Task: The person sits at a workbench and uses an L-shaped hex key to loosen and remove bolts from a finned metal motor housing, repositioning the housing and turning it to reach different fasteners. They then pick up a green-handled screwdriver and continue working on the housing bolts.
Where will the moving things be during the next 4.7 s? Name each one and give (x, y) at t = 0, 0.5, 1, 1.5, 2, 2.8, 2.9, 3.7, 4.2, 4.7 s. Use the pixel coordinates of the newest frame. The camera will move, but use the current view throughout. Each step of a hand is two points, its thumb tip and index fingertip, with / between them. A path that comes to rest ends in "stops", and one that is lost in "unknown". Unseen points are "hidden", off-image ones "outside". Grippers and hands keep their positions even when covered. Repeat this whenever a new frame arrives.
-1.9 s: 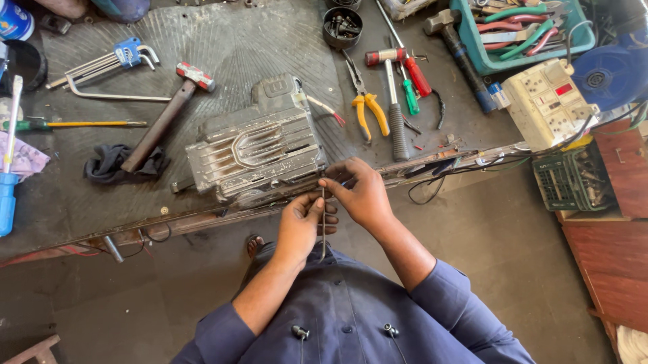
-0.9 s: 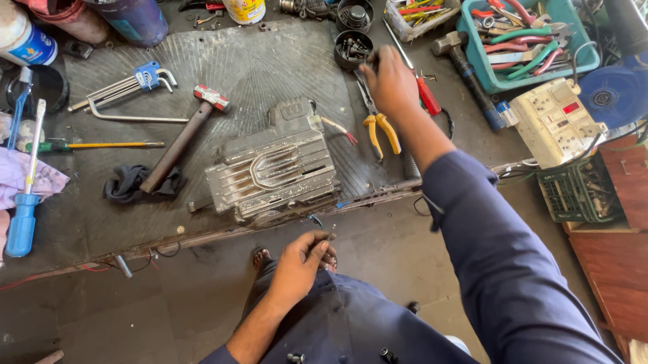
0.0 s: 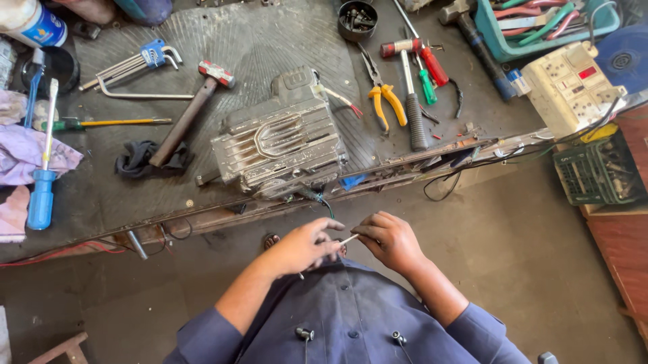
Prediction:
finned metal motor housing: (280, 140) (280, 140) (293, 132) (286, 120) (338, 110) (248, 123) (251, 121) (277, 113) stops
L-shaped steel hex key: (337, 246) (219, 235) (242, 215) (255, 220) (277, 167) (223, 149) (210, 153) (210, 168) (211, 203) (217, 183)
left hand: (337, 245)/(341, 233) (231, 212)/(251, 233) (265, 207)/(281, 199) (276, 211)/(291, 207) (280, 144)/(313, 122) (249, 121)/(234, 77) (240, 126)/(248, 88) (234, 163)/(246, 164) (234, 192)/(224, 188) (233, 176)/(213, 183)
right hand: (361, 240)/(356, 230) (339, 182)/(346, 154) (241, 194)/(196, 130) (237, 169)/(203, 106) (330, 129)/(377, 46) (353, 126)/(319, 123) (358, 123)/(324, 117) (331, 141)/(364, 60) (368, 79)/(365, 65) (283, 163)/(263, 119)

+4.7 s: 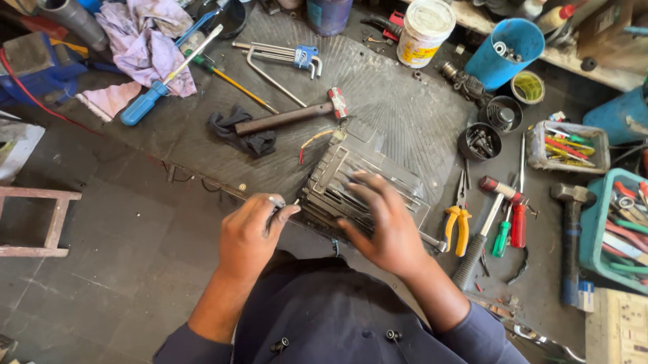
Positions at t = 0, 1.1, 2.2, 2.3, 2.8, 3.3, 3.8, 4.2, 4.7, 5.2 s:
L-shaped steel hex key: (280, 205) (273, 189) (290, 204) (289, 205) (282, 218) (291, 241) (300, 241) (298, 239) (311, 240) (280, 233)
left hand: (296, 208)/(278, 204) (289, 194)/(279, 191) (273, 199)/(266, 197) (273, 200)/(262, 199) (287, 219)/(276, 211) (294, 243)/(286, 233) (315, 251)/(308, 242) (307, 245)/(299, 239) (310, 248)/(310, 241) (261, 234)/(250, 227)
right hand: (342, 226)/(355, 185) (314, 225)/(325, 175) (322, 240)/(324, 178) (324, 235)/(323, 177) (329, 238)/(325, 175) (329, 253)/(323, 176) (368, 252)/(350, 183) (358, 252)/(361, 195) (318, 259)/(332, 229) (318, 253)/(331, 230)

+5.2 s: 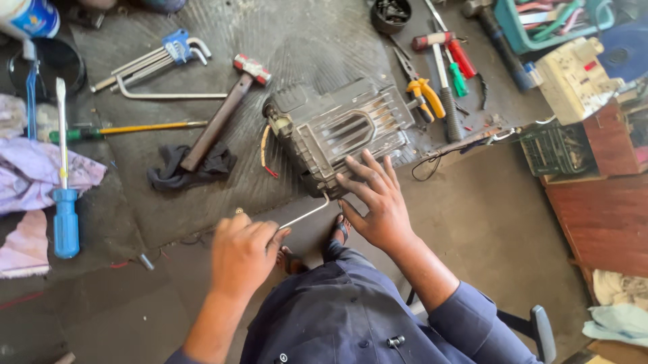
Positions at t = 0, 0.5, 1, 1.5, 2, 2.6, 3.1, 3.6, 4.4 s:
L-shaped steel hex key: (300, 217) (316, 202) (331, 230) (339, 223) (346, 217) (343, 218) stops
left hand: (287, 232)/(272, 236) (308, 212)/(309, 209) (321, 239)/(323, 235) (337, 239)/(337, 229) (335, 209)/(341, 212) (341, 212)/(347, 216) (341, 212)/(348, 215) (334, 211)/(342, 212) (336, 207)/(343, 211)
right hand: (343, 205)/(339, 179) (343, 203)/(338, 175) (352, 209)/(338, 174) (355, 246)/(353, 243) (369, 246)/(354, 251) (355, 247)/(347, 237) (368, 247)/(357, 255) (357, 253)/(354, 269) (369, 247)/(357, 265)

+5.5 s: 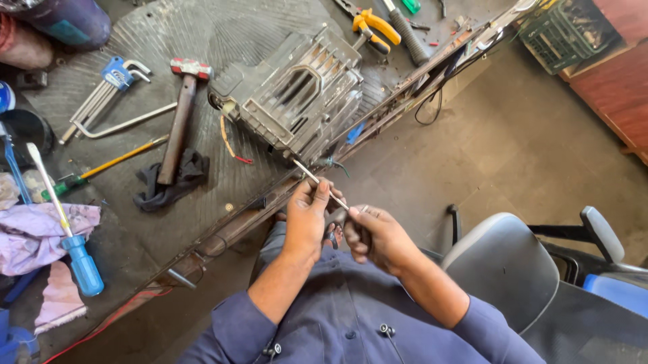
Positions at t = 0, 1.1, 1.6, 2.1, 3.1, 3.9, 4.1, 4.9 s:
left hand: (325, 184)/(330, 187) (330, 182)/(333, 185) (329, 185)/(336, 179) (326, 184)/(331, 173) (324, 179)/(328, 179) (326, 182)/(330, 181) (332, 180)/(329, 186) (326, 180)/(332, 171)
right hand: (352, 212)/(342, 221) (354, 223)/(349, 194) (357, 219)/(358, 202) (361, 216)/(349, 211) (368, 208)/(346, 214) (352, 218)/(351, 197) (351, 224)/(357, 189) (358, 213)/(346, 213)

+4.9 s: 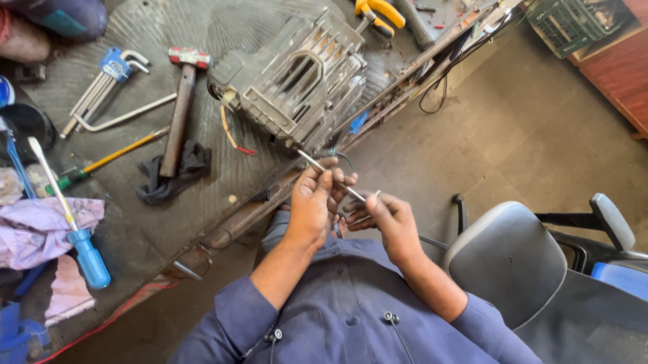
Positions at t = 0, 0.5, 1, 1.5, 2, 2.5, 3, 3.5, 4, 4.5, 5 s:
left hand: (329, 171)/(335, 161) (331, 170)/(335, 165) (328, 170)/(327, 155) (331, 171)/(331, 172) (330, 171)/(332, 159) (333, 170)/(337, 167) (329, 162)/(333, 158) (321, 168)/(324, 154) (324, 169)/(327, 158) (326, 171)/(332, 169) (316, 168)/(327, 162)
right hand: (362, 203)/(350, 203) (351, 222)/(373, 173) (362, 201)/(351, 200) (361, 209)/(342, 187) (382, 184)/(354, 196) (363, 222)/(383, 161) (363, 199)/(363, 184) (368, 189)/(354, 196) (358, 170)/(348, 193) (340, 182)/(340, 189) (340, 179)/(339, 183)

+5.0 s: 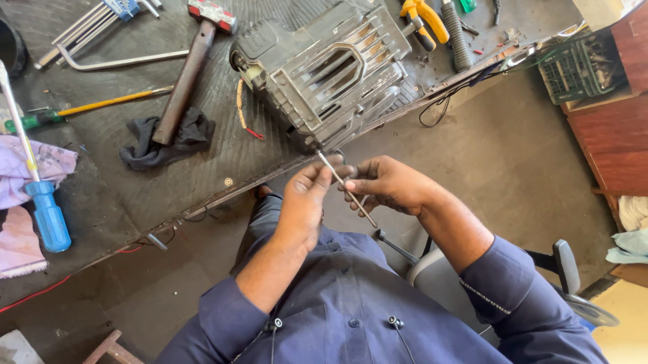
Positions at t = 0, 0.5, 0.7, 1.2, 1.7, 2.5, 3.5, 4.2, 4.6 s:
L-shaped steel hex key: (347, 190) (347, 198) (377, 199) (410, 191) (412, 168) (380, 113) (387, 104) (390, 100) (391, 98)
left hand: (325, 168)/(337, 165) (308, 154)/(312, 163) (324, 166)/(324, 176) (338, 30)/(340, 10) outside (357, 127)/(356, 60) (365, 125)/(358, 55) (364, 132)/(370, 66) (356, 137)/(391, 48)
right hand: (347, 185)/(344, 188) (349, 200)/(348, 199) (381, 202)/(376, 200) (405, 193)/(408, 183) (434, 149)/(431, 142) (420, 81)/(417, 79) (424, 76)/(422, 70) (457, 56)/(435, 73) (417, 44)/(428, 76)

